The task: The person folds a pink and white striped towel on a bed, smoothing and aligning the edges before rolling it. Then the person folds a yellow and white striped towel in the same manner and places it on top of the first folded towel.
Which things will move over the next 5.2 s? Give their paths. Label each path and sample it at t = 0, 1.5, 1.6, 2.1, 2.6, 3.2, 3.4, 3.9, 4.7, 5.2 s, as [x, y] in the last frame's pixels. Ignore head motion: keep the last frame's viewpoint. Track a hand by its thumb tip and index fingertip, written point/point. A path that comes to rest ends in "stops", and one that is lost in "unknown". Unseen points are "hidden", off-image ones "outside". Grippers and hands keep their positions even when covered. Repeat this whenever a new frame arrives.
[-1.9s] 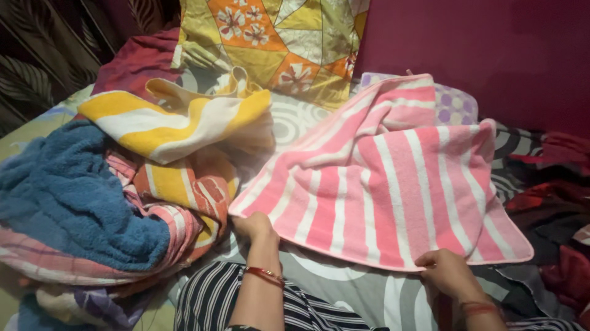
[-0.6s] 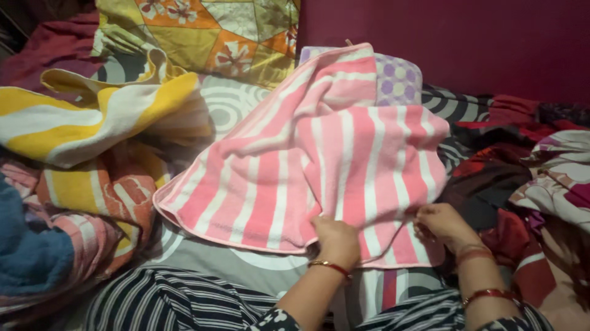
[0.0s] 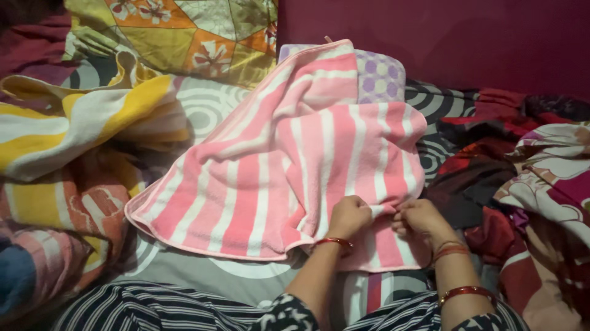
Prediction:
pink and white striped towel: [293, 167] [293, 168] [292, 168] [292, 168] [290, 164] [295, 166] [292, 165] [306, 163] [305, 169] [306, 172]
left hand: [362, 216]/[361, 212] [350, 221]/[363, 204] [351, 220]/[364, 202] [344, 219]/[357, 200] [368, 248]/[371, 222] [337, 219]/[348, 215] [348, 243]/[350, 244] [371, 257]/[377, 243] [342, 244]/[342, 239] [336, 238]/[331, 233]
right hand: [396, 210]/[392, 209] [372, 220]/[375, 210] [367, 218]/[370, 206] [362, 223]/[360, 213] [433, 238]/[434, 238] [427, 220]/[425, 216] [416, 237]/[421, 237] [450, 233]/[452, 223] [367, 258]/[367, 236] [355, 251]/[368, 254]

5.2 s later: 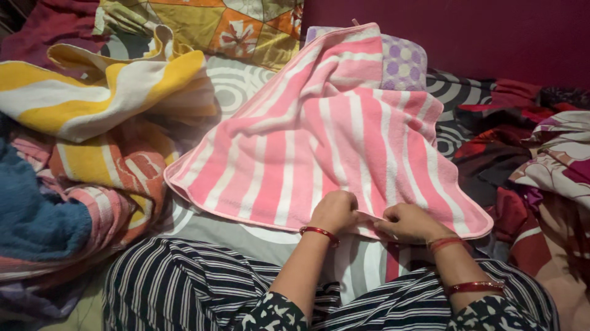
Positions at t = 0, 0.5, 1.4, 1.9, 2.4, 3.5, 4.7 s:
left hand: [358, 216]/[353, 211] [361, 221]/[351, 217] [338, 226]/[337, 220] [303, 194]/[306, 189] [311, 204]/[303, 214] [175, 134]/[166, 138] [296, 215]/[289, 224]
right hand: [376, 228]/[388, 232] [381, 240]/[380, 230] [406, 259]/[400, 250] [318, 225]/[315, 209] [318, 198]/[324, 195] [317, 210]/[312, 199] [318, 228]/[311, 233]

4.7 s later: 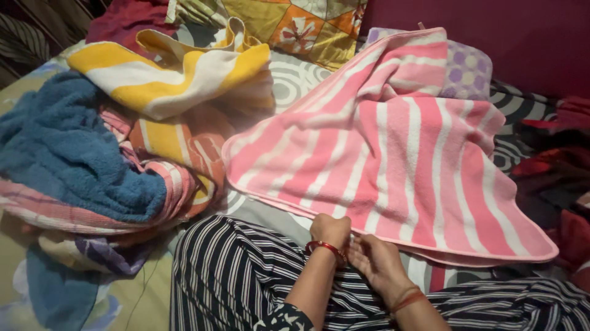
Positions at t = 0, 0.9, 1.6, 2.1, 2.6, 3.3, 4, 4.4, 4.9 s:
pink and white striped towel: [392, 161] [393, 160] [395, 144] [420, 116] outside [359, 160] [360, 163] [362, 165] [335, 159]
left hand: [345, 219]/[336, 227] [304, 193]/[305, 197] [256, 146]/[259, 123] [263, 38]/[274, 28] outside [113, 133]/[130, 125] [358, 217]/[358, 160] [356, 205]/[356, 180] [401, 116]/[402, 117]
right hand: [363, 236]/[355, 239] [433, 222]/[427, 217] [552, 206]/[533, 198] [543, 130]/[565, 96] [552, 114]/[539, 114] [566, 149]/[558, 152] [373, 203]/[382, 165] [377, 195]/[373, 177] [439, 124]/[454, 117]

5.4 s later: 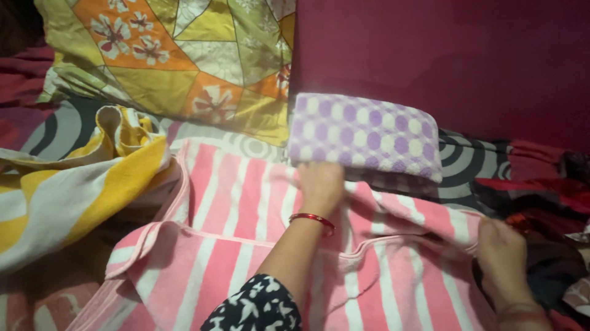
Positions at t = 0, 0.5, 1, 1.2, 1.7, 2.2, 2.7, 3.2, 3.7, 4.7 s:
pink and white striped towel: [286, 248] [304, 255] [295, 258] [293, 260] [291, 261] [300, 263] [302, 262] [295, 255] [295, 262] [313, 263]
left hand: [334, 176]/[334, 179] [314, 171]/[313, 169] [432, 240]/[430, 235] [446, 246]/[437, 242] [446, 275]/[458, 275] [445, 269]/[466, 275] [469, 261]/[465, 249] [482, 221]/[482, 217] [462, 233]/[461, 220] [535, 229]/[537, 221]
right hand: [487, 220]/[478, 227] [538, 194]/[517, 196] [486, 225]/[484, 213] [473, 252]/[468, 244] [462, 258]/[454, 251] [475, 299]/[471, 282] [490, 250]/[478, 241] [475, 250]/[472, 241] [482, 259]/[476, 248] [514, 253]/[512, 239]

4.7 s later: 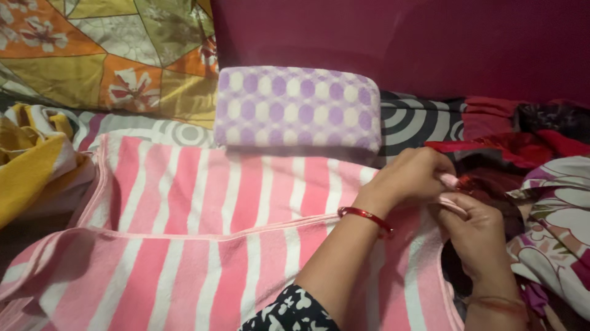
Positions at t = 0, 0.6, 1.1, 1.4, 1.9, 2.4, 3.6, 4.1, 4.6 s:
pink and white striped towel: [240, 244] [240, 242] [253, 237] [248, 236] [248, 230] [255, 225] [251, 218] [263, 228] [257, 239]
left hand: [449, 183]/[453, 174] [440, 188]/[430, 178] [391, 213]/[387, 193] [330, 216]/[324, 208] [296, 215]/[294, 205] [262, 192]/[265, 195] [231, 216]/[222, 191] [240, 258]/[234, 247] [192, 294]/[181, 291]
right hand: [439, 208]/[437, 194] [430, 209]/[431, 195] [436, 192]/[448, 188] [438, 189]/[441, 187] [321, 197]/[324, 191] [272, 211]/[268, 180] [250, 221]/[253, 192] [251, 281]/[250, 243] [241, 329]/[231, 281]

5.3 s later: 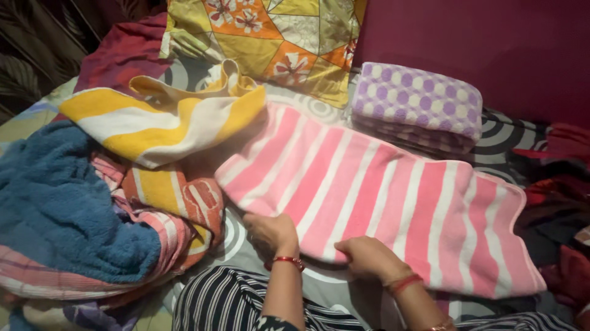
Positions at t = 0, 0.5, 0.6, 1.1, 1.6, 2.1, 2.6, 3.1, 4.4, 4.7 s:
pink and white striped towel: [369, 200] [361, 209] [360, 210] [341, 208] [338, 210] [350, 208] [354, 218] [342, 211] [332, 203] [335, 206]
left hand: [277, 218]/[259, 218] [267, 227]/[234, 222] [282, 221]/[239, 211] [501, 276]/[483, 244] [466, 237]/[458, 234] [477, 217]/[477, 214] [527, 263]/[510, 255] [481, 210]/[482, 203] [461, 186]/[453, 181] [462, 182]/[462, 179]
right hand: [351, 266]/[339, 249] [468, 242]/[466, 230] [501, 245]/[508, 237] [492, 252]/[499, 248] [505, 250]/[493, 246] [498, 257]/[489, 246] [548, 258]/[541, 250] [508, 209]/[522, 206] [487, 198]/[488, 197] [516, 207]/[526, 207]

